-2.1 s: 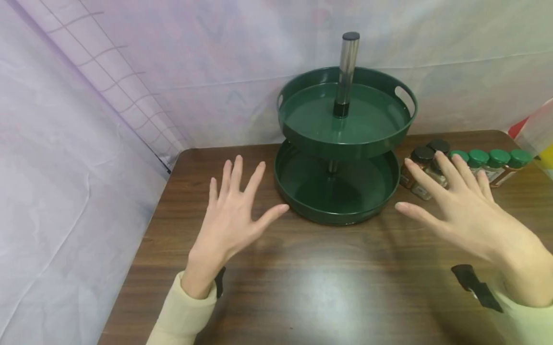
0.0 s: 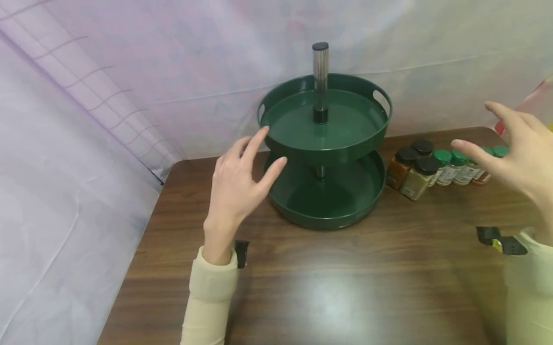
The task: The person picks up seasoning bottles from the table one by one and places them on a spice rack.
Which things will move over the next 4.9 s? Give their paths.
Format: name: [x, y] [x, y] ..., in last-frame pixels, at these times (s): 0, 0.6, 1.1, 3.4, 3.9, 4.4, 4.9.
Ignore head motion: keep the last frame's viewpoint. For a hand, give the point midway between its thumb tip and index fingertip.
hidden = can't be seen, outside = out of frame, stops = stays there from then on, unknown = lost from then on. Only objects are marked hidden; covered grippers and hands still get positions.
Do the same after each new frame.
green-capped bottle of red seasoning: [489, 168] [489, 168] [489, 168] hidden hidden [486, 91] [444, 59]
right hand: [472, 120] [508, 128] [506, 146] unknown

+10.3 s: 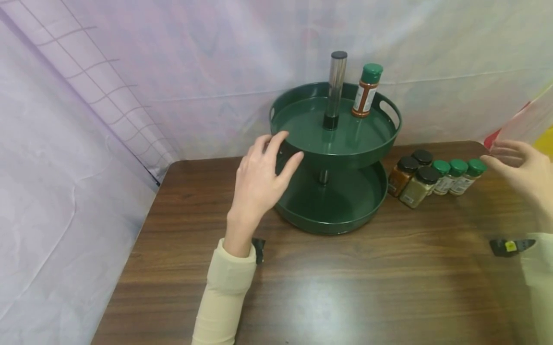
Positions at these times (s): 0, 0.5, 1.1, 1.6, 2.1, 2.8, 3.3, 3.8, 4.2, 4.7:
green-capped bottle of pale seasoning: [467, 177] [467, 177] [468, 176] [469, 176] [488, 165] [507, 127] [492, 99] [465, 79] [434, 70] hidden
right hand: [484, 149] [473, 165] [470, 170] [473, 170] [486, 158] [516, 114] [499, 85] [476, 65] [445, 57] unknown

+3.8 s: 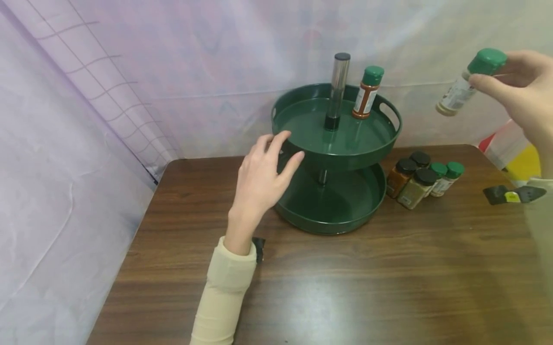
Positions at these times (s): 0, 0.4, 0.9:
green-capped bottle of pale seasoning: [468, 83] [440, 74] hidden
right hand: [476, 70] [445, 61] unknown

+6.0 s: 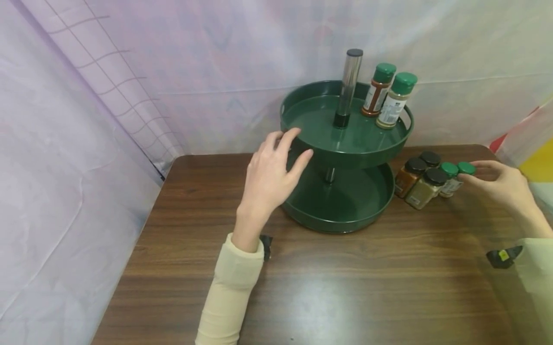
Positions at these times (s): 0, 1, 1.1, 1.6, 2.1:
green-capped bottle of beige seasoning: [456, 180] [484, 164] [488, 160] [494, 137] hidden
right hand: [462, 170] [495, 150] [496, 146] [506, 124] unknown

